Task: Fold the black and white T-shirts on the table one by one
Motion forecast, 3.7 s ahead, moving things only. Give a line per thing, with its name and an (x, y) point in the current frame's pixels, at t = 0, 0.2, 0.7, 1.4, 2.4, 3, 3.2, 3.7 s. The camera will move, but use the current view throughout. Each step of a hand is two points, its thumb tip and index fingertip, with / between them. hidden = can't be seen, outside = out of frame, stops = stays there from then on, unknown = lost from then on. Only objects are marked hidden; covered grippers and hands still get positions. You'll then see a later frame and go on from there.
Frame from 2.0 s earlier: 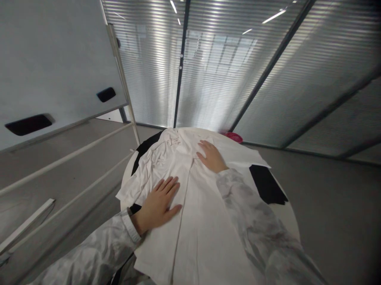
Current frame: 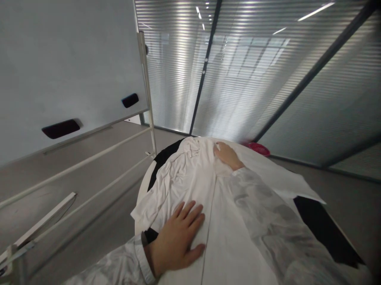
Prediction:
white T-shirt: (229, 210) (229, 210) (231, 219) (235, 223) (239, 239) (236, 232) stops
left hand: (203, 251)/(208, 218) (203, 250)/(209, 220) (204, 251)/(211, 222) stops
right hand: (215, 147)/(216, 143) (226, 157)/(232, 154) (242, 156)/(240, 152) (228, 159)/(235, 153) (250, 191)/(248, 190) (202, 162)/(208, 153) (200, 158)/(208, 150) (221, 159)/(225, 153)

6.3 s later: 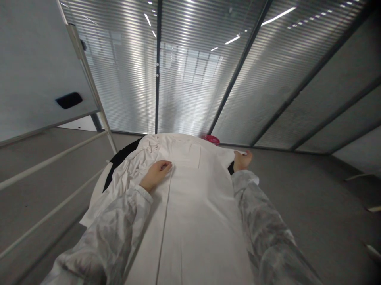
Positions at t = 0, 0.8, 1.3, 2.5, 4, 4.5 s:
white T-shirt: (190, 202) (188, 202) (189, 203) (190, 208) (185, 210) (182, 212)
left hand: (172, 165)/(172, 165) (171, 166)/(172, 166) (172, 166)/(173, 166) (186, 167)/(186, 167) (175, 160)/(178, 160) (185, 172)/(191, 164)
right hand: (234, 151)/(245, 147) (200, 167)/(202, 163) (198, 169)/(196, 164) (232, 216)/(232, 216) outside (254, 275)/(250, 261)

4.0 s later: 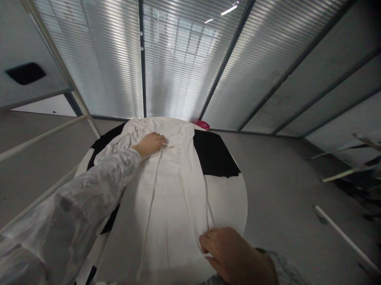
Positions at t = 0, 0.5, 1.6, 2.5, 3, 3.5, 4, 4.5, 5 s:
white T-shirt: (170, 190) (168, 192) (168, 192) (170, 187) (172, 178) (170, 176) (171, 175) (171, 169) (170, 169)
left hand: (162, 144)/(165, 144) (171, 155)/(177, 148) (177, 165)/(178, 166) (172, 135)/(169, 143) (166, 134)/(164, 133) (163, 131)/(160, 125) (161, 132)/(155, 127) (159, 119)/(156, 121) (155, 126)/(149, 123)
right hand: (212, 259)/(206, 255) (227, 236)/(225, 226) (210, 232)/(207, 220) (211, 216)/(212, 222) (185, 141)/(184, 138) (175, 140)/(179, 133) (188, 132)/(192, 130) (191, 120)/(189, 116) (186, 130)/(191, 127)

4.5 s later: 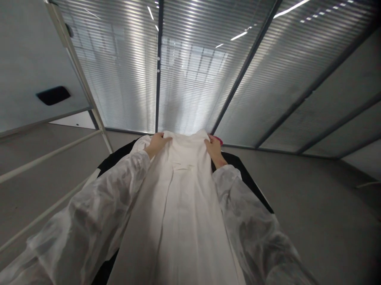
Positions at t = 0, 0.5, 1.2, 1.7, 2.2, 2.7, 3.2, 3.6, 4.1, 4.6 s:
white T-shirt: (182, 198) (180, 197) (181, 218) (180, 225) (181, 227) (181, 229) (183, 248) (183, 226) (184, 216) (180, 201)
left hand: (171, 138)/(168, 140) (166, 145)/(160, 142) (159, 186)/(150, 177) (139, 240)/(139, 212) outside outside outside (136, 228)/(133, 232) (146, 209)/(149, 203) (146, 198)/(137, 198)
right hand: (206, 140)/(203, 136) (200, 151)/(206, 148) (216, 201)/(221, 192) (225, 264)/(224, 238) outside outside outside (235, 250)/(231, 242) (233, 225)/(228, 218) (218, 216)/(221, 211)

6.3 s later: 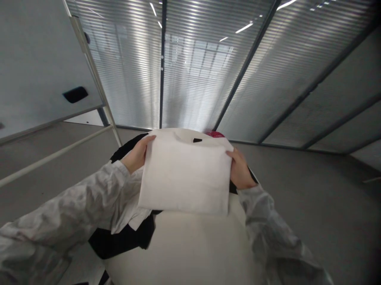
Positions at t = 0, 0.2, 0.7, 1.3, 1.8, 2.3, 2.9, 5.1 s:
white T-shirt: (186, 173) (184, 165) (183, 169) (184, 170) (184, 172) (184, 174) (182, 175) (223, 111)
right hand: (227, 155)/(222, 152) (212, 139)/(213, 143) (209, 153)/(211, 150) (208, 161)/(213, 157) (209, 179)/(217, 173) (217, 193)/(223, 181) (191, 180)/(189, 165) (260, 92)/(264, 88)

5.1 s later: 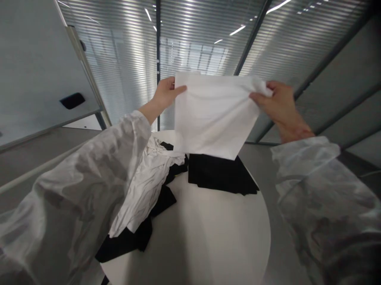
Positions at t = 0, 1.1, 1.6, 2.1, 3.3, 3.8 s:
white T-shirt: (215, 113) (223, 166) (221, 167) stops
left hand: (190, 84)/(186, 84) (199, 183)/(201, 181) (212, 183)/(215, 170) (205, 183)/(207, 176) (205, 181)/(200, 182) (196, 173)/(191, 175)
right hand: (249, 94)/(253, 90) (259, 192)/(248, 181) (221, 172)/(219, 160) (248, 175)/(244, 170) (254, 192)/(250, 188) (249, 190)/(247, 187)

